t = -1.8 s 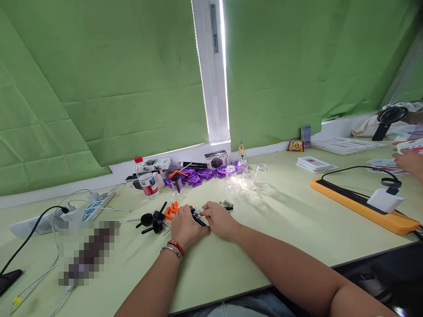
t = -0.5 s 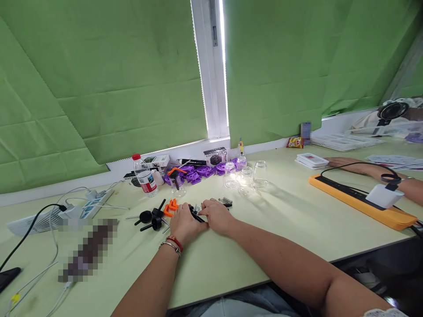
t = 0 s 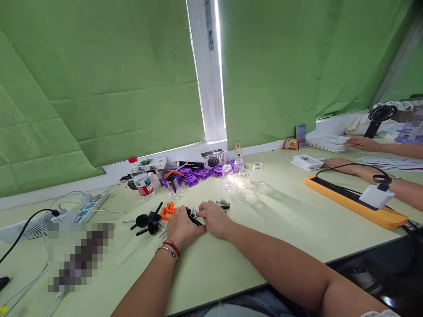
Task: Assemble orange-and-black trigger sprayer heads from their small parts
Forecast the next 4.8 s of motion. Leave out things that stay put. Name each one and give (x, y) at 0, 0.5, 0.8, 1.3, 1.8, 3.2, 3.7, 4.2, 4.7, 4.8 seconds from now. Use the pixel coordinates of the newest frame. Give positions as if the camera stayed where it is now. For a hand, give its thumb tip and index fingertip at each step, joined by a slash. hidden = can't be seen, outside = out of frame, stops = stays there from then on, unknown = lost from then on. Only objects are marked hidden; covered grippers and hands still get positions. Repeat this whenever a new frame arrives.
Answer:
black sprayer head cap: (188, 212) (188, 212) (188, 212) (181, 208) (176, 208) (172, 218) stops
black plastic pump tube: (196, 222) (196, 221) (196, 221) (192, 219) (188, 218) (214, 226) (217, 227) (215, 227) (216, 223) (216, 223)
left hand: (204, 226)/(190, 215) (205, 226)/(190, 214) (204, 226)/(190, 215) (200, 224)/(181, 204) (194, 223)/(175, 199) (208, 232)/(210, 229) (200, 229)/(202, 230) (198, 229)/(197, 230) (208, 232)/(208, 229) (207, 232)/(206, 228)
right hand: (205, 220)/(197, 220) (205, 220)/(197, 220) (205, 222)/(197, 220) (208, 216)/(206, 221) (201, 217)/(197, 216) (222, 229)/(220, 230) (223, 230)/(223, 228) (221, 229)/(223, 229) (220, 225)/(219, 223) (218, 221)/(217, 220)

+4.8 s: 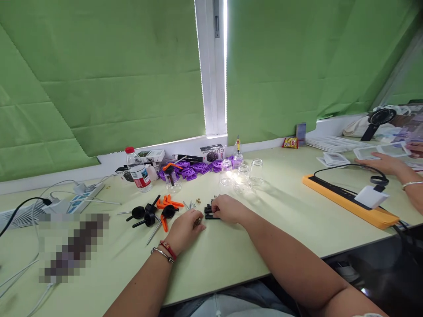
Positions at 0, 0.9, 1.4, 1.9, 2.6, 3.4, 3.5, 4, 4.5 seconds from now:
black sprayer head cap: (169, 211) (169, 211) (169, 211) (169, 211) (175, 213) (183, 214) (185, 213) (189, 225) (184, 223)
orange trigger lever: (164, 223) (164, 223) (164, 223) (164, 223) (171, 216) (180, 209) (182, 207) (191, 219) (190, 228)
left hand: (203, 226)/(203, 222) (198, 228)/(196, 226) (195, 226)/(195, 230) (213, 199)/(214, 204) (204, 192)/(203, 196) (172, 216)/(176, 215) (175, 217)/(180, 211) (180, 226)/(193, 220) (177, 227)/(190, 221)
right hand: (215, 216)/(214, 215) (211, 196)/(208, 197) (226, 196)/(225, 196) (227, 196)/(226, 195) (228, 197)/(227, 196) (202, 209)/(196, 204) (196, 222)/(189, 209) (195, 230)/(191, 225) (191, 237)/(188, 212)

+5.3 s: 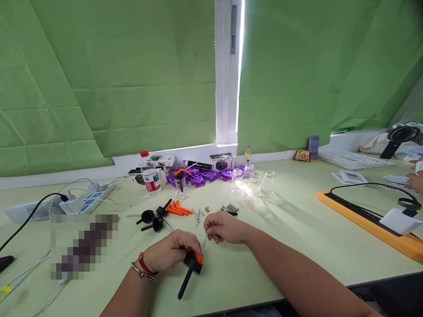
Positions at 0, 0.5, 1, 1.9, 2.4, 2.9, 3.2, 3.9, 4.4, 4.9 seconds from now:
black sprayer head cap: (193, 261) (176, 209) (183, 213) (203, 197) (149, 221) (137, 230) (134, 232) (125, 236) stops
orange trigger lever: (200, 258) (172, 231) (180, 233) (177, 215) hidden hidden hidden hidden hidden hidden
orange-and-black sprayer head: (180, 174) (180, 174) (180, 174) (180, 174) (180, 174) (180, 174) (180, 174) (182, 179) (187, 220) (185, 220)
clear sprayer bottle: (182, 189) (182, 189) (182, 189) (182, 189) (182, 189) (182, 189) (182, 189) (188, 205) (181, 257) (182, 257)
black plastic pump tube: (182, 186) (182, 186) (182, 186) (182, 186) (182, 186) (182, 186) (182, 186) (185, 199) (181, 250) (182, 250)
thin metal nozzle tube: (204, 244) (197, 232) (191, 222) (201, 212) (193, 220) (199, 219) (206, 214) hidden hidden hidden
left hand: (190, 259)/(205, 266) (177, 216)/(179, 206) (187, 218)/(187, 208) (175, 207)/(174, 208) (156, 223)/(153, 210) (140, 234)/(141, 221) (168, 197)/(164, 186) (188, 182)/(188, 172) (193, 212)/(196, 211) (191, 214)/(195, 213)
right hand: (209, 232)/(209, 233) (199, 225)/(193, 225) (200, 210)/(196, 218) (209, 203)/(209, 208) (199, 227)/(194, 222) (203, 221)/(200, 220) (213, 216)/(211, 217) (225, 195)/(223, 201) (212, 204)/(216, 216) (211, 206)/(214, 212)

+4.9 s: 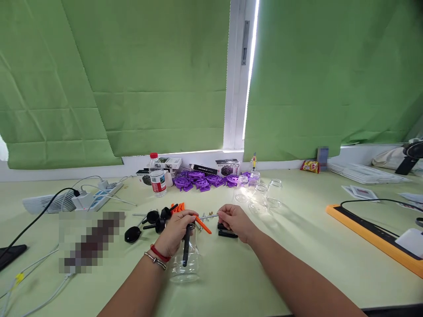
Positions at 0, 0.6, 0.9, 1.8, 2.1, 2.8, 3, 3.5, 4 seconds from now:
orange-and-black sprayer head: (190, 223) (190, 222) (188, 222) (187, 223) (187, 223) (174, 204) (174, 207) (186, 216) (186, 214)
clear sprayer bottle: (185, 260) (184, 259) (176, 258) (172, 256) (178, 245) (190, 223) (195, 222) (215, 221) (215, 219)
black plastic pump tube: (186, 253) (184, 251) (179, 248) (176, 245) (179, 237) (184, 219) (190, 220) (209, 222) (208, 217)
right hand: (217, 210)/(219, 216) (217, 213)/(218, 215) (219, 213)/(217, 214) (220, 213)/(215, 214) (216, 212)/(216, 212) (217, 215)/(213, 214) (214, 204)/(213, 208) (224, 234)/(217, 203) (219, 236)/(215, 203)

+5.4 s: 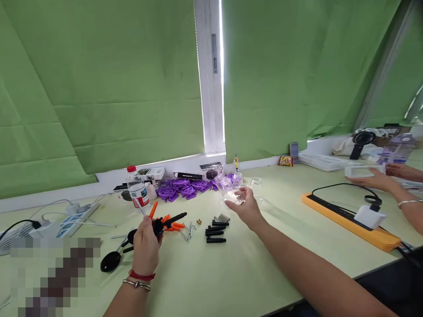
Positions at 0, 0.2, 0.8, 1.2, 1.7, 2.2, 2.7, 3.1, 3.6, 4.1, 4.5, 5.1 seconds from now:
orange-and-black sprayer head: (156, 226) (162, 226) (165, 227) (166, 228) (171, 231) (178, 214) (178, 216) (181, 219) (184, 226) (185, 223) stops
clear sprayer bottle: (233, 191) (230, 201) stops
black plastic pump tube: (177, 217) (184, 220) (186, 221) (188, 224) (197, 231) (191, 224) (189, 231) (195, 238) (195, 245) (195, 239) (195, 234) (195, 233)
left hand: (148, 214)/(157, 222) (156, 214)/(163, 221) (159, 214)/(166, 221) (162, 216)/(168, 223) (171, 219)/(173, 232) (190, 232)/(175, 208) (192, 235)/(177, 208) (201, 247)/(182, 212) (199, 253)/(185, 219) (200, 241)/(188, 220) (200, 238)/(188, 221) (200, 238)/(189, 223)
right hand: (229, 200)/(239, 188) (228, 211)/(234, 195) (229, 209)/(236, 197) (231, 210)/(240, 195) (201, 235)/(197, 228) (193, 230)/(193, 239) (194, 230)/(191, 246) (191, 233)/(189, 246) (191, 238)/(192, 250) (199, 234)/(194, 237) (202, 231)/(191, 230) (203, 231)/(193, 233)

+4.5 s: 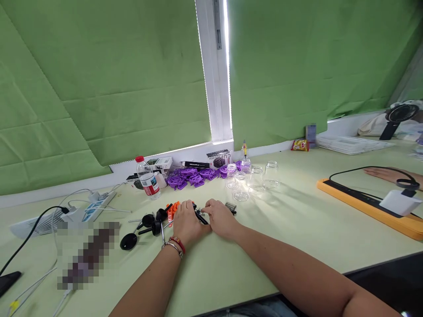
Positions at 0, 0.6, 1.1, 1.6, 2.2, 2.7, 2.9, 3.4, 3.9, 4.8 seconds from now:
orange-and-black sprayer head: (194, 208) (194, 208) (194, 209) (194, 208) (181, 206) (178, 206) (180, 207) (179, 217) stops
black plastic pump tube: (203, 219) (203, 219) (202, 219) (202, 219) (192, 219) (193, 220) (195, 221) (188, 225) (198, 222) (217, 216)
left hand: (208, 223)/(196, 207) (208, 223)/(196, 210) (208, 223)/(196, 211) (208, 224)/(196, 209) (201, 223)/(181, 197) (201, 228)/(188, 206) (203, 229)/(190, 208) (199, 229)/(190, 221) (206, 216)/(208, 220) (209, 225)/(209, 224)
right hand: (210, 217)/(199, 216) (211, 217)/(201, 218) (209, 219)/(201, 220) (213, 217)/(206, 217) (219, 212)/(212, 211) (214, 220)/(208, 221) (206, 217)/(200, 218) (213, 228)/(221, 234) (220, 227)/(220, 228) (219, 219)/(215, 219)

